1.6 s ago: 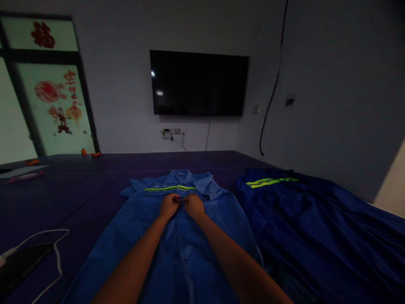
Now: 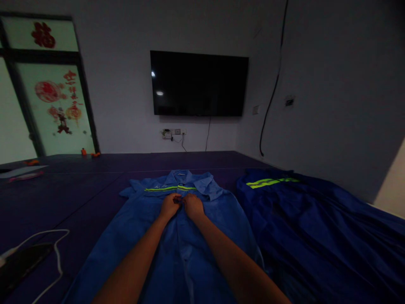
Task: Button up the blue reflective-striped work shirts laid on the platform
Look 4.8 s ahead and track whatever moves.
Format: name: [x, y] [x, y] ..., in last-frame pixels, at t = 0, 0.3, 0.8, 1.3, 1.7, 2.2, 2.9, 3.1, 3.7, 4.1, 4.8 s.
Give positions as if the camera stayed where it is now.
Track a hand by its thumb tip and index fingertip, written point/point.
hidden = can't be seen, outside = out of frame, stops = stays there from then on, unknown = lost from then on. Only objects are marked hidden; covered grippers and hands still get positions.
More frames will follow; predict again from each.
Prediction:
light blue work shirt with reflective stripe: [178, 226] [178, 226] [178, 226] [178, 226] [179, 226] [180, 235] [182, 229] stops
left hand: [180, 205]/[182, 197] [179, 205]/[182, 196] [180, 204]/[182, 197] [178, 203]/[182, 197] [175, 203]/[181, 197] [174, 207]/[178, 209] [182, 233]/[187, 232] [178, 229]/[183, 231] [180, 229]/[183, 227] [183, 225]/[183, 225] [182, 220]/[182, 224]
right hand: [185, 201]/[184, 203] [186, 201]/[184, 202] [184, 203]/[183, 203] [185, 203]/[183, 202] [187, 204]/[183, 201] [181, 215]/[182, 204] [185, 221]/[186, 228] [180, 226]/[186, 226] [184, 225]/[187, 228] [191, 220]/[192, 227] [189, 217]/[188, 226]

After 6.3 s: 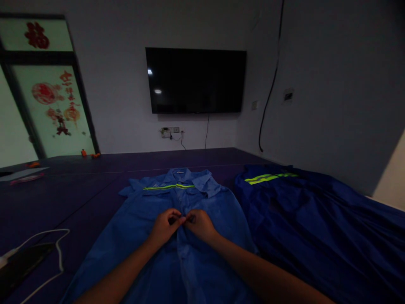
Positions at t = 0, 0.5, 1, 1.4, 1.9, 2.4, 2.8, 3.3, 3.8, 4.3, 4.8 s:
left hand: [184, 218]/[182, 218] [181, 223]/[185, 221] [178, 222]/[181, 225] [177, 221]/[181, 223] [177, 222]/[180, 226] [176, 225]/[180, 225] [177, 226]/[180, 225] [177, 226]/[180, 226] [176, 227]/[178, 229] stops

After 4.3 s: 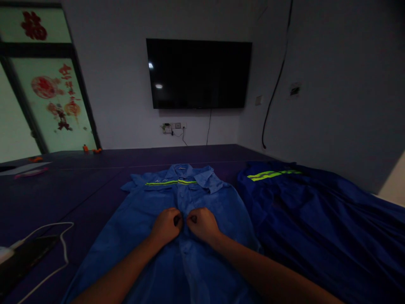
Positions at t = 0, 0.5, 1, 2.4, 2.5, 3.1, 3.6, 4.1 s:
left hand: [179, 222]/[181, 225] [179, 223]/[179, 226] [180, 224]/[180, 227] [184, 225]/[181, 232] [184, 225]/[181, 231] [182, 232]/[180, 237] [181, 251]/[185, 255] [191, 263]/[193, 251]
right hand: [190, 221]/[186, 223] [190, 221]/[186, 224] [190, 220]/[186, 222] [189, 217]/[184, 218] [188, 217]/[184, 218] [186, 230]/[183, 223] [185, 249]/[189, 243] [190, 260]/[199, 262]

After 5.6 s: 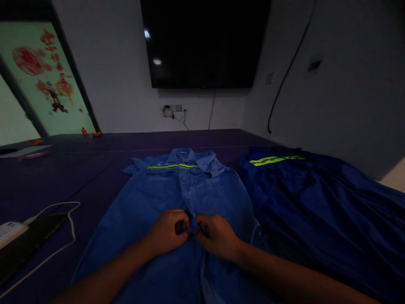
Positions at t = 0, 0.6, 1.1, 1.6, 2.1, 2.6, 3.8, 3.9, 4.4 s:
left hand: [187, 233]/[186, 233] [184, 235]/[184, 236] [185, 230]/[185, 235] [184, 231]/[185, 235] [182, 234]/[184, 237] [183, 234]/[185, 237] [183, 232]/[178, 238] stops
right hand: [199, 233]/[199, 234] [198, 230]/[193, 231] [198, 231]/[192, 230] [198, 231]/[192, 230] [196, 229]/[192, 230] [196, 231]/[192, 232] [192, 237]/[189, 233] stops

